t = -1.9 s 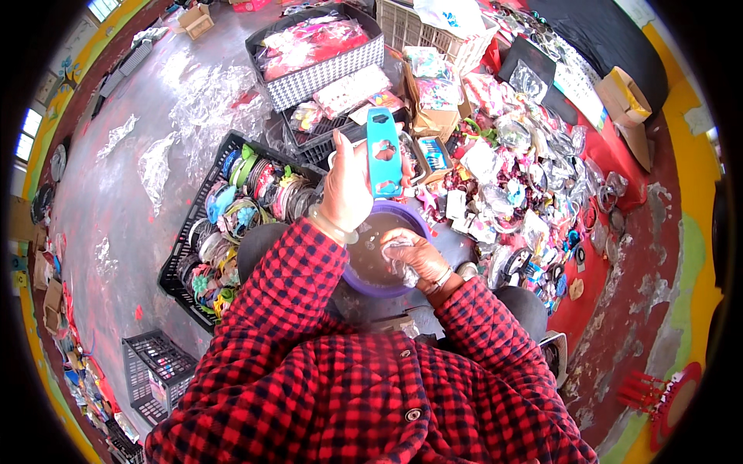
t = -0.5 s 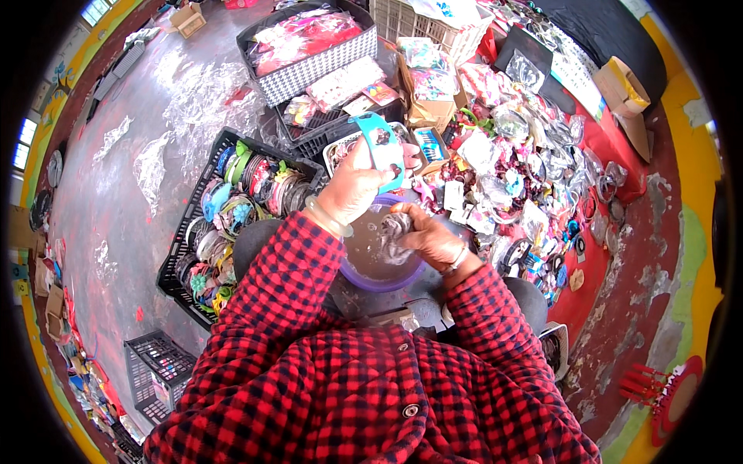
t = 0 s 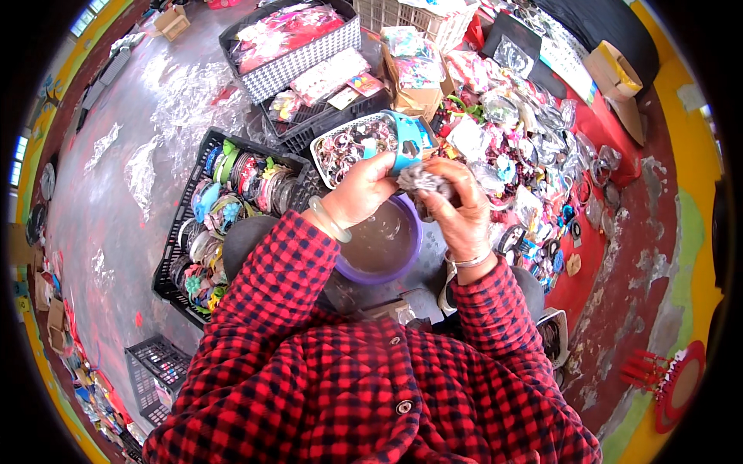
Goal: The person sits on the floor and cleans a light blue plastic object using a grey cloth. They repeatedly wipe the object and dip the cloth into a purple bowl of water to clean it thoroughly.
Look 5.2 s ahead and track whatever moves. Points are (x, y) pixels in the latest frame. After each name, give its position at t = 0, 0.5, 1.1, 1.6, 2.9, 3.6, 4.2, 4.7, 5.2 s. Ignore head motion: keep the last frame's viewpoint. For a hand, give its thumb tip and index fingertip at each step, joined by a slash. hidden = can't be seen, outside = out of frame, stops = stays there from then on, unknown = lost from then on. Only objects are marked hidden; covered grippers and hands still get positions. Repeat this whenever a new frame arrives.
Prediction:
light blue plastic headband: (407, 139) (418, 195) (413, 203) (409, 197) (408, 161) (409, 158) (413, 150) (412, 154) (423, 153)
grey cloth: (425, 184) (427, 179) (427, 176) (422, 182) (462, 175) (424, 189) (407, 198) (416, 193) (424, 189)
left hand: (404, 181)/(421, 167) (415, 211)/(427, 201) (412, 213)/(430, 195) (411, 206)/(428, 182) (408, 184)/(414, 168) (411, 203)/(428, 181) (404, 199)/(421, 154) (412, 191)/(428, 152) (415, 204)/(424, 161)
right hand: (424, 194)/(429, 170) (436, 187)/(433, 175) (440, 190)/(430, 184) (433, 195)/(422, 189) (468, 170)/(474, 153) (426, 192)/(429, 178) (409, 203)/(407, 191) (414, 197)/(420, 185) (424, 190)/(429, 180)

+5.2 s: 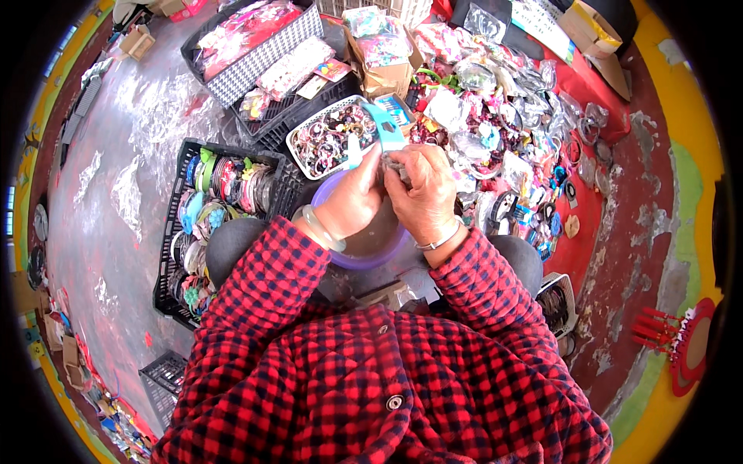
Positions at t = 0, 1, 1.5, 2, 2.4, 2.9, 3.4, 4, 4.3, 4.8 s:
light blue plastic headband: (389, 130) (362, 134) (363, 130) (375, 132) (381, 130) (385, 130) (392, 133) (347, 144) (342, 131) (380, 142)
grey cloth: (394, 167) (383, 156) (382, 168) (406, 154) (409, 151) (392, 169) (416, 145) (383, 190) (391, 179) (405, 160)
left hand: (389, 183)/(391, 138) (358, 146)/(373, 138) (361, 147)/(379, 138) (380, 164)/(395, 149) (389, 178)/(406, 157) (386, 179)/(391, 177) (390, 182)/(396, 179) (312, 118)/(350, 115) (350, 133)/(361, 116) (390, 193)/(406, 173)
right hand: (395, 168)/(397, 157) (383, 162)/(381, 148) (382, 172)/(383, 161) (403, 152)/(407, 140) (405, 151)/(407, 138) (392, 167)/(390, 157) (413, 145)/(417, 135) (376, 179)/(372, 173) (389, 162)/(385, 158) (404, 158)/(403, 143)

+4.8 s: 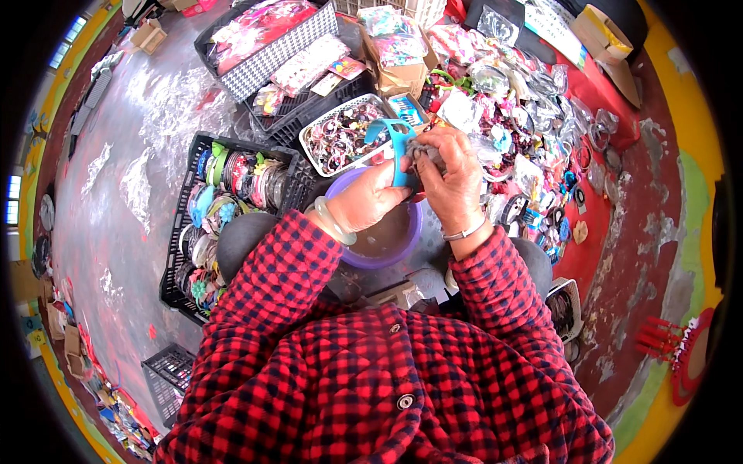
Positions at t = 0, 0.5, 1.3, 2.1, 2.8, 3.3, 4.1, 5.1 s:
light blue plastic headband: (398, 140) (399, 138) (405, 129) (407, 128) (369, 136) (384, 139) (352, 138) (353, 132)
grey cloth: (424, 159) (426, 156) (429, 158) (417, 168) (387, 160) (411, 155) (393, 203) (369, 186)
left hand: (407, 192)/(423, 172) (408, 192)/(426, 171) (401, 190)/(417, 152) (398, 196)/(410, 158) (362, 136)/(379, 131) (383, 146)/(401, 139) (309, 106)/(353, 105) (342, 122)/(363, 114)
right hand: (422, 157)/(422, 142) (425, 153)/(428, 140) (425, 157)/(425, 141) (415, 165)/(415, 155) (391, 161)/(387, 151) (416, 152)/(414, 137) (383, 181)/(378, 179) (375, 195)/(363, 176)

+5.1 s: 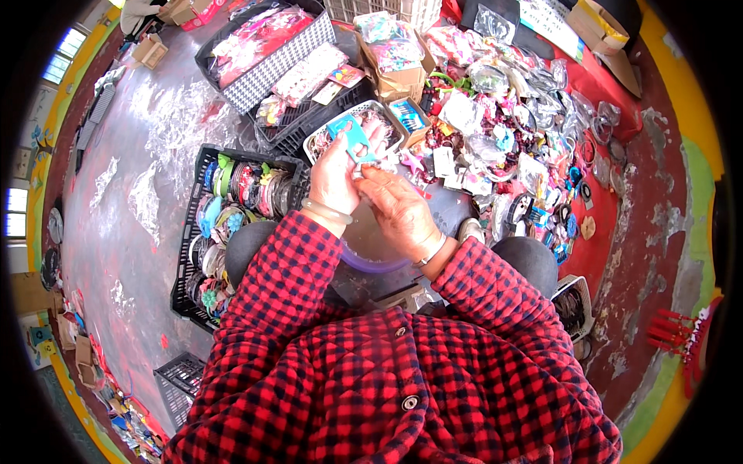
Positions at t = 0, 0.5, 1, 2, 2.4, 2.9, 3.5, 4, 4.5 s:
light blue plastic headband: (352, 139) (374, 133) (358, 154) (393, 191) (409, 208) (404, 207) (403, 223) stops
grey cloth: (369, 191) (388, 175) (371, 190) (406, 180) (429, 162) (437, 181) (428, 200) (439, 205) (424, 194)
left hand: (340, 130)/(361, 120) (359, 135)/(385, 135) (346, 136)/(370, 128) (417, 202)/(427, 180) (405, 220)/(416, 212) (393, 206)/(398, 210) (398, 210)/(398, 222) (377, 209)/(377, 217) (395, 202)/(391, 214)
right hand: (376, 200)/(363, 182) (395, 181)/(386, 163) (384, 197)/(368, 182) (404, 187)/(401, 157) (423, 164)/(425, 156) (431, 192)/(420, 172) (421, 216)/(414, 201) (435, 224)/(417, 196) (416, 204)/(411, 189)

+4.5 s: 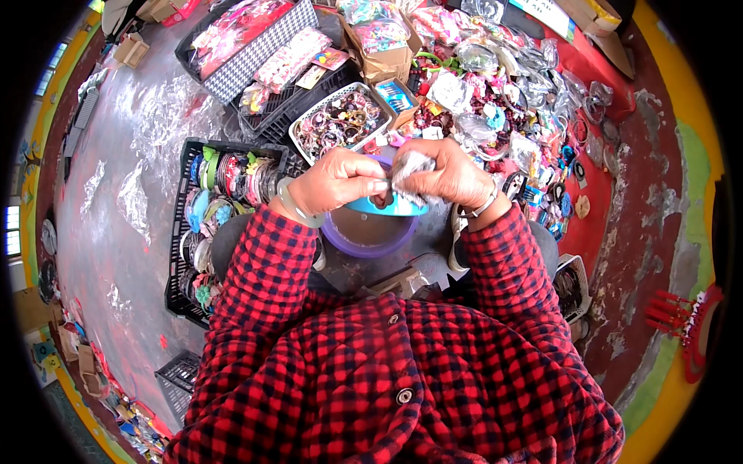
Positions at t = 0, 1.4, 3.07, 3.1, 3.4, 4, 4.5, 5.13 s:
light blue plastic headband: (389, 204) (372, 125) (378, 134) (377, 132) (383, 141) (381, 138) (380, 118) (380, 137)
grey cloth: (413, 175) (405, 154) (395, 169) (396, 168) (411, 148) (403, 153) (392, 172) (410, 140)
left hand: (383, 185)/(380, 197) (388, 140)/(397, 116) (398, 189)/(413, 160) (399, 191)/(415, 165) (403, 198)/(418, 180) (405, 203)/(417, 183) (398, 185)/(410, 169) (363, 129)/(400, 139)
right hand: (406, 186)/(400, 171) (398, 147)/(397, 135) (399, 167)/(388, 155) (400, 164)/(390, 152) (416, 152)/(407, 134) (404, 158)/(401, 140) (394, 173)/(389, 157) (413, 141)/(413, 120)

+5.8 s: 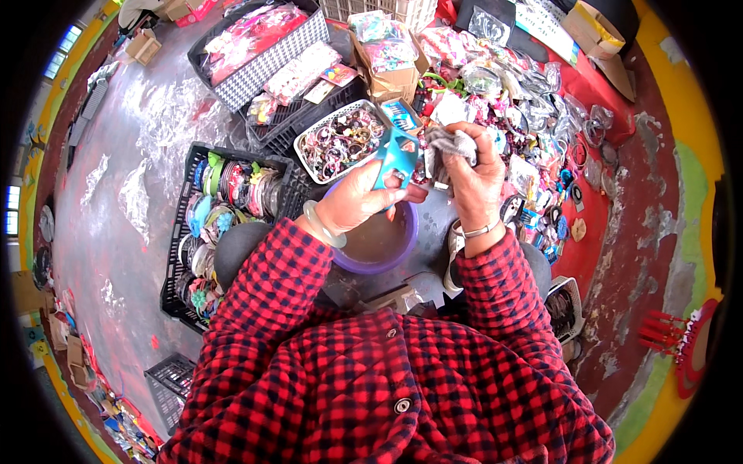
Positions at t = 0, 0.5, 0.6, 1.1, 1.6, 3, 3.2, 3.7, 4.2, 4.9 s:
light blue plastic headband: (397, 155) (389, 157) (392, 152) (398, 171) (393, 152) (389, 146) (394, 175) (404, 177) (400, 172) (399, 196)
grey cloth: (447, 148) (411, 176) (400, 191) (420, 167) (406, 182) (396, 185) (418, 159) (430, 148) (429, 147) (422, 151)
left hand: (401, 188)/(411, 172) (401, 213)/(416, 196) (402, 210)/(412, 193) (402, 216)/(413, 204) (400, 211)/(412, 199) (396, 200)/(407, 183) (407, 220)/(424, 182) (401, 212)/(416, 192) (401, 213)/(414, 197) (399, 221)/(421, 196)
right hand: (444, 152)/(450, 130) (410, 179)/(409, 165) (402, 185)/(399, 175) (417, 173)/(414, 160) (406, 178)/(403, 169) (396, 184)/(396, 172) (415, 163)/(419, 150) (426, 148)/(431, 139) (424, 150)/(429, 138) (421, 157)/(425, 142)

